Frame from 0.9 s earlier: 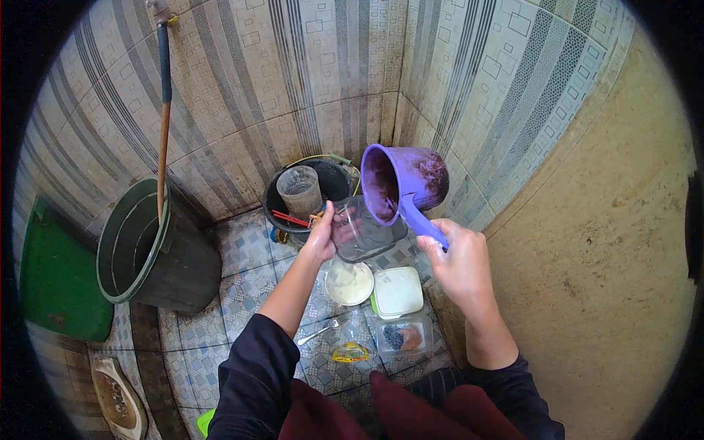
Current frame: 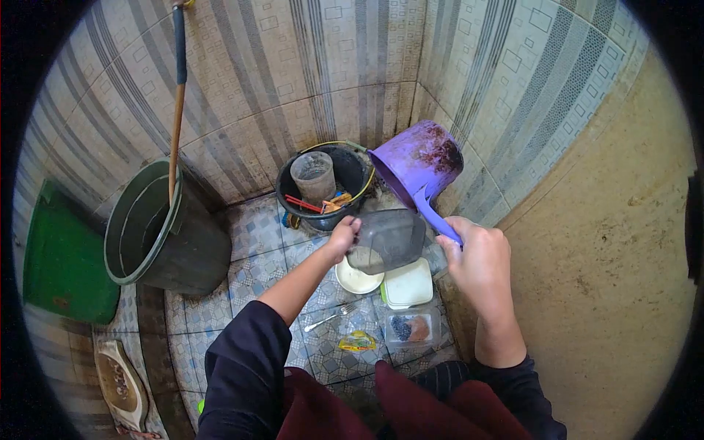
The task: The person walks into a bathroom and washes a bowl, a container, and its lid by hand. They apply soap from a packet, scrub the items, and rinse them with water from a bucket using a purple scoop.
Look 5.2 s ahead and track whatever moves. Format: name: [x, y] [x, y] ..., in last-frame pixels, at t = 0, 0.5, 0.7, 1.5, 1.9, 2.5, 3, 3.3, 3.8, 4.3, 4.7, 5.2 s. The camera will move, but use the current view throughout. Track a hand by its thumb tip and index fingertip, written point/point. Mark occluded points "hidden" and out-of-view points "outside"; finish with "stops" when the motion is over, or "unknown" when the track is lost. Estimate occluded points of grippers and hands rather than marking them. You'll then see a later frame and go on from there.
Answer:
purple plastic water scoop: [418, 164] [261, 148] [176, 172] [153, 244] [150, 168] [332, 195] [357, 199] [372, 198] [256, 160] [151, 240] [129, 201] [266, 161]
translucent gray plastic container: [386, 240] [244, 299] [208, 350] [193, 371] stops
left hand: [362, 218]/[362, 226] [252, 336]/[241, 326] [230, 380]/[224, 375] [160, 338]/[151, 335] [143, 182]/[168, 175] [377, 219]/[375, 205] [396, 231]/[392, 225] [391, 234]/[380, 218] [241, 210]/[223, 208] [152, 248]/[152, 248] [124, 224]/[131, 228] [311, 198]/[302, 180]
right hand: [447, 239]/[450, 229] [299, 208]/[303, 192] [189, 212]/[196, 200] [139, 237]/[144, 240] [174, 183]/[172, 185] [372, 211]/[364, 205] [388, 217]/[381, 214] [386, 222]/[381, 216] [364, 232]/[357, 216] [292, 264]/[282, 254] [269, 247]/[261, 238] [321, 203]/[311, 206]

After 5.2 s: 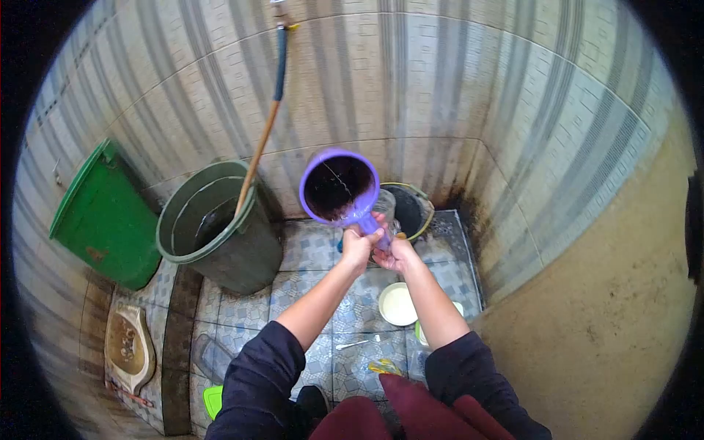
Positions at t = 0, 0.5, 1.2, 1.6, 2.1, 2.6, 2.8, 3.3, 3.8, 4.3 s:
purple plastic water scoop: [340, 189] [391, 226] [373, 199] [194, 199] [201, 235] [201, 235] [201, 235] [201, 235] hidden hidden
translucent gray plastic container: [212, 357] [212, 357] [212, 357] [212, 357] [212, 357] [223, 347] [222, 342] [182, 136] hidden hidden
lime green plastic lid: [215, 401] [215, 401] [215, 401] [215, 401] [215, 401] [227, 400] [217, 395] [56, 275] hidden hidden
left hand: [380, 231]/[375, 214] [430, 257]/[427, 256] [350, 241]/[346, 224] [195, 229]/[192, 221] [189, 378]/[178, 380] [242, 404]/[246, 417] [232, 402]/[234, 410] [69, 321]/[73, 326] unknown
right hand: [384, 237]/[375, 238] [423, 252]/[420, 253] [416, 269]/[414, 268] [330, 269]/[336, 267] [245, 349]/[243, 349] [249, 351]/[248, 349] [256, 342]/[253, 337] [202, 170]/[213, 154] unknown

